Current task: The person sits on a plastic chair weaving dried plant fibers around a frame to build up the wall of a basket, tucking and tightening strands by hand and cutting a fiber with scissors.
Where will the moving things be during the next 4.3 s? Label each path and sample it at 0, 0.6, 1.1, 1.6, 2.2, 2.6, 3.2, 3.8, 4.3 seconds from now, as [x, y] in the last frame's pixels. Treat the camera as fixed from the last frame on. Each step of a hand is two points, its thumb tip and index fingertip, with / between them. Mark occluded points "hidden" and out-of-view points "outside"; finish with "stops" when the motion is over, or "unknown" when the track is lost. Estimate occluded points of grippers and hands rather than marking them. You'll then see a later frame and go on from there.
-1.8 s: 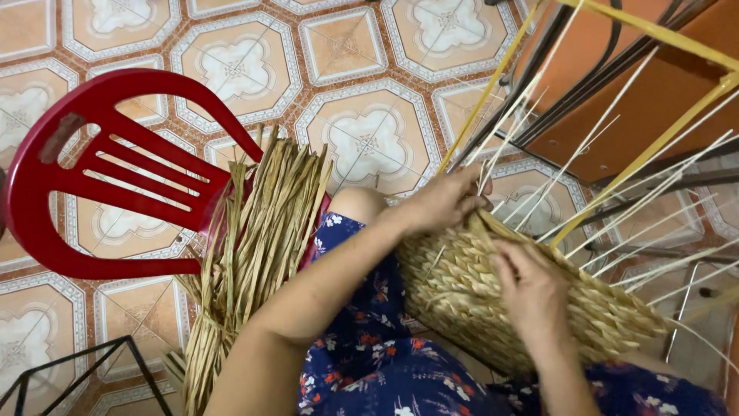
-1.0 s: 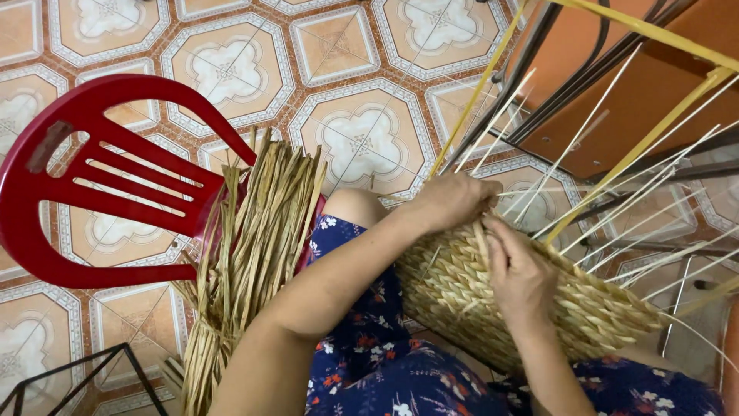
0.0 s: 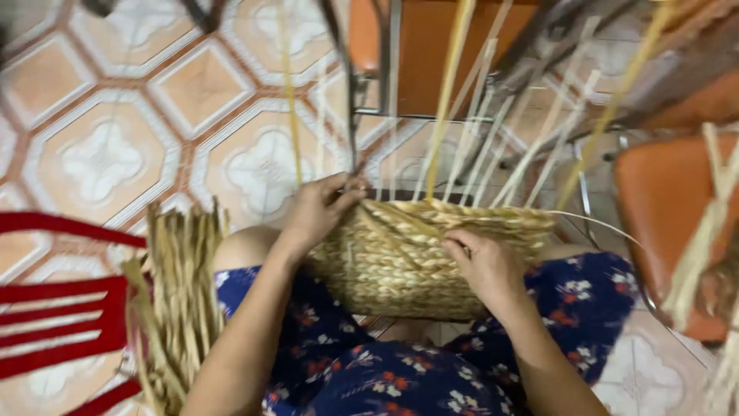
woven basket on yellow frame: [416, 257] [439, 251] [442, 255] [439, 258] [436, 260] [432, 262] [429, 258] [441, 256] [437, 257]
right hand: [450, 244]/[455, 239] outside outside outside outside outside [671, 257]/[674, 251] [718, 345]/[726, 345] outside

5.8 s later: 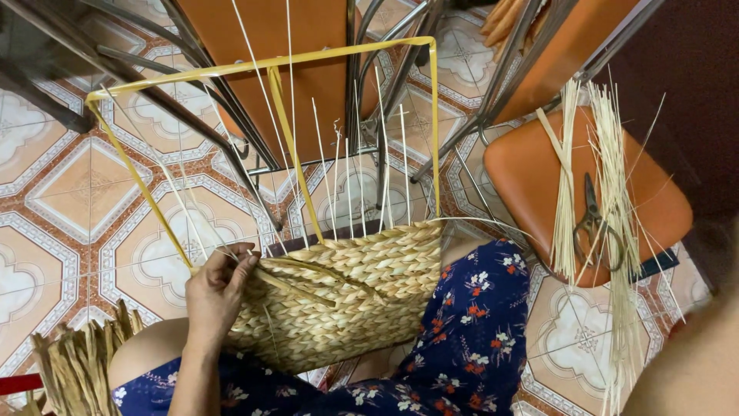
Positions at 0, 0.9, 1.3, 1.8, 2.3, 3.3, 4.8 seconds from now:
woven basket on yellow frame: [341, 294] [342, 294] [346, 292] [344, 295] [341, 296] [339, 298] [321, 310]
thin pale rattan stick: hidden hidden hidden [559, 340] [600, 308] [713, 220] [318, 208]
left hand: [252, 259]/[249, 250] [253, 260]/[250, 249] [257, 255]/[254, 246] [255, 257]/[252, 250] [252, 258]/[249, 249] [253, 261]/[248, 251] [313, 288]/[329, 282]
right hand: [711, 194]/[708, 193] [661, 235]/[644, 229] [537, 331]/[554, 332] [590, 318]/[575, 320] unknown

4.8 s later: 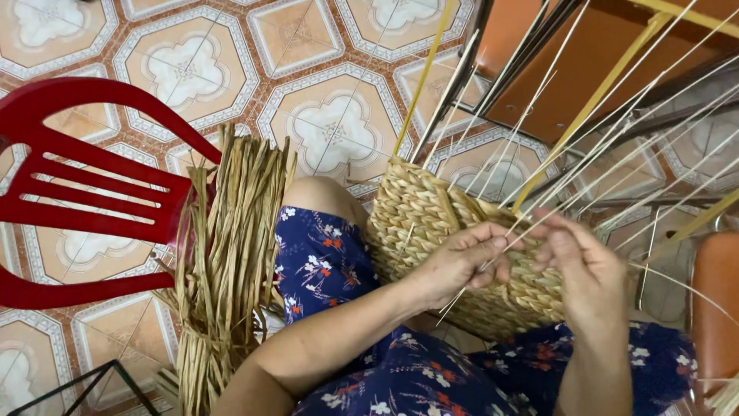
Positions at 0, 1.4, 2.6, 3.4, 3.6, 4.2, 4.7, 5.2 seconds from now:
thin pale rattan stick: [572, 176] [569, 167] [545, 82] [550, 78] [550, 78] [550, 78] [550, 78] hidden
left hand: [499, 241]/[516, 246] [443, 213]/[440, 205] [454, 178]/[464, 168] [458, 178]/[460, 174] [460, 189]/[463, 184] [466, 175]/[463, 175] [482, 182]/[476, 184] [267, 156]/[272, 149]
right hand: [563, 231]/[552, 215] [563, 159]/[550, 157] [488, 158]/[482, 153] [462, 234]/[466, 236] [498, 204]/[501, 203] [483, 193]/[481, 187] [505, 211]/[517, 216] [526, 214]/[534, 220]

